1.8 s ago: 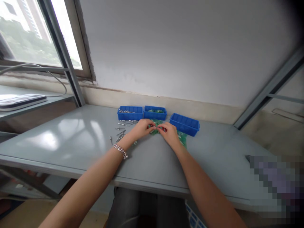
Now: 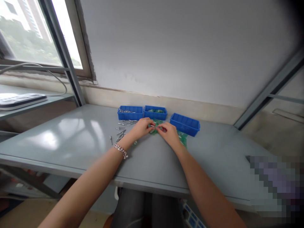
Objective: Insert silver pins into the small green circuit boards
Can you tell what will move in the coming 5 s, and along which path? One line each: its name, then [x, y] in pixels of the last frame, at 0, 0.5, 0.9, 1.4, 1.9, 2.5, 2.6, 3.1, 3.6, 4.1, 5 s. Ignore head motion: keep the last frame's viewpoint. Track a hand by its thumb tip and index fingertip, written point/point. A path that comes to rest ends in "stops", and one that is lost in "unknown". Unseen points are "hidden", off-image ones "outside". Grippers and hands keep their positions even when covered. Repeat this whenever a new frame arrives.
silver pin: [155, 127] [155, 127] [155, 127] [155, 127] [155, 126] [152, 123] [144, 116] [117, 106] [115, 106] [117, 109] [118, 111]
left hand: [154, 128]/[155, 127] [155, 129]/[156, 127] [154, 128]/[155, 127] [154, 128]/[155, 127] [154, 128]/[155, 127] [152, 124]/[153, 123] [144, 117]/[144, 116] [115, 106]/[117, 106] [114, 107]/[113, 106] [115, 108]/[115, 108] [117, 110]/[117, 107]
right hand: [157, 128]/[157, 128] [158, 128]/[157, 128] [158, 127]/[157, 127] [157, 127]/[156, 127] [158, 127]/[157, 127] [158, 127]/[157, 126] [159, 127]/[158, 126] [160, 127]/[157, 127] [160, 127]/[157, 126] [160, 128]/[159, 124] [159, 127]/[160, 121]

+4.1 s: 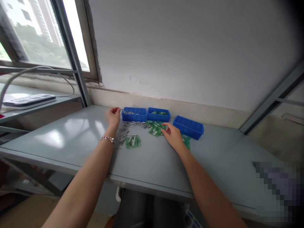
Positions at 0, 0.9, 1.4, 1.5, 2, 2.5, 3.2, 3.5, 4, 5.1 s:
silver pin: hidden hidden hidden hidden hidden [145, 125] [145, 122] [154, 124] [159, 127] [159, 126]
left hand: [119, 109]/[119, 109] [121, 111]/[121, 109] [128, 110]/[128, 108] [137, 114]/[137, 113] [146, 127]/[144, 127] [143, 126]/[142, 126] [144, 122]/[144, 123] [152, 123]/[153, 124] [157, 129]/[161, 126] [160, 127]/[160, 125]

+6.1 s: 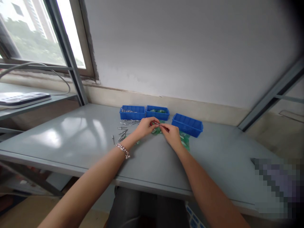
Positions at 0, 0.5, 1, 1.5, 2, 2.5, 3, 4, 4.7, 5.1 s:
silver pin: [158, 124] [158, 125] [158, 125] [158, 126] [157, 125] [158, 125] [159, 125] [121, 108] stops
left hand: [158, 126]/[159, 124] [157, 126]/[159, 123] [158, 126]/[159, 124] [157, 127]/[159, 124] [156, 128]/[158, 125] [157, 127]/[159, 125] [159, 126]/[159, 125] [123, 107]/[121, 107] [125, 109]/[123, 107] [122, 108]/[120, 107]

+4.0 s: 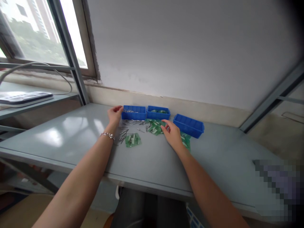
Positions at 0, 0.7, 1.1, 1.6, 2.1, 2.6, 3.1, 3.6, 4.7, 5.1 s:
small green plastic bag of parts: [155, 129] [155, 129] [155, 129] [155, 129] [155, 129] [156, 129] [156, 124] stops
left hand: [124, 107]/[122, 107] [126, 109]/[124, 107] [123, 108]/[121, 107] [120, 104]/[118, 104] [154, 130]/[155, 127] [150, 133]/[155, 128] [149, 124]/[151, 123] [154, 124]/[156, 124] [155, 128]/[157, 127] [154, 129]/[157, 128]
right hand: [163, 126]/[161, 121] [162, 126]/[161, 121] [162, 126]/[161, 122] [163, 127]/[160, 125] [162, 131]/[159, 128] [162, 131]/[157, 126] [163, 128]/[162, 123] [162, 126]/[161, 128] stops

